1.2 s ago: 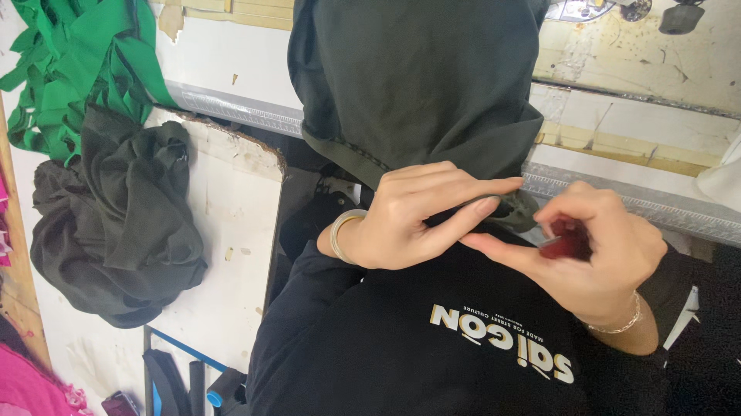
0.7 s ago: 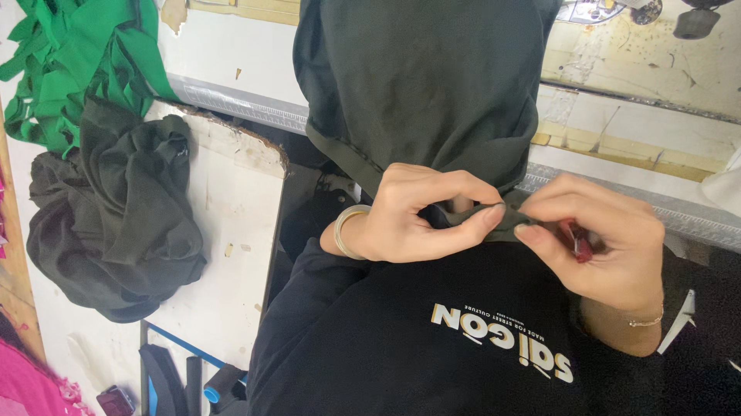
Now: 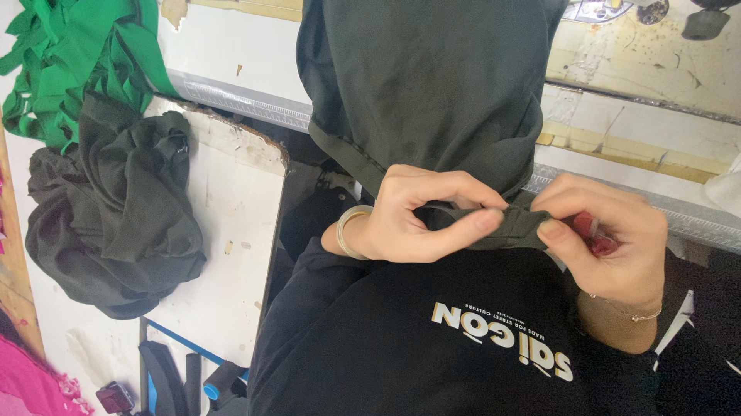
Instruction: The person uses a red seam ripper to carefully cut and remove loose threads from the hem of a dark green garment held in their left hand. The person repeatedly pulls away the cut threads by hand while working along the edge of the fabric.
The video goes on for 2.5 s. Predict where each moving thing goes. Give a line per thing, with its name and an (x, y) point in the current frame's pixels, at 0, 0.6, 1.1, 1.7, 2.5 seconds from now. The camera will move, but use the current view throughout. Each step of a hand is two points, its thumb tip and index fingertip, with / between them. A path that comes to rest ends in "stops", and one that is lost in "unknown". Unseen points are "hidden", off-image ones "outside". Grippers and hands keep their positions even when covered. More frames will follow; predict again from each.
red seam ripper: (592, 235) (587, 226) (570, 237) (583, 223) (573, 236)
left hand: (496, 213)/(499, 208) (490, 211)/(497, 206) (494, 216)/(491, 223) (492, 208)/(499, 204) (485, 209)/(489, 206)
right hand: (539, 222)/(536, 228) (539, 214)/(533, 226) (522, 211)/(528, 223) (534, 200)/(526, 204) (505, 222)/(522, 205)

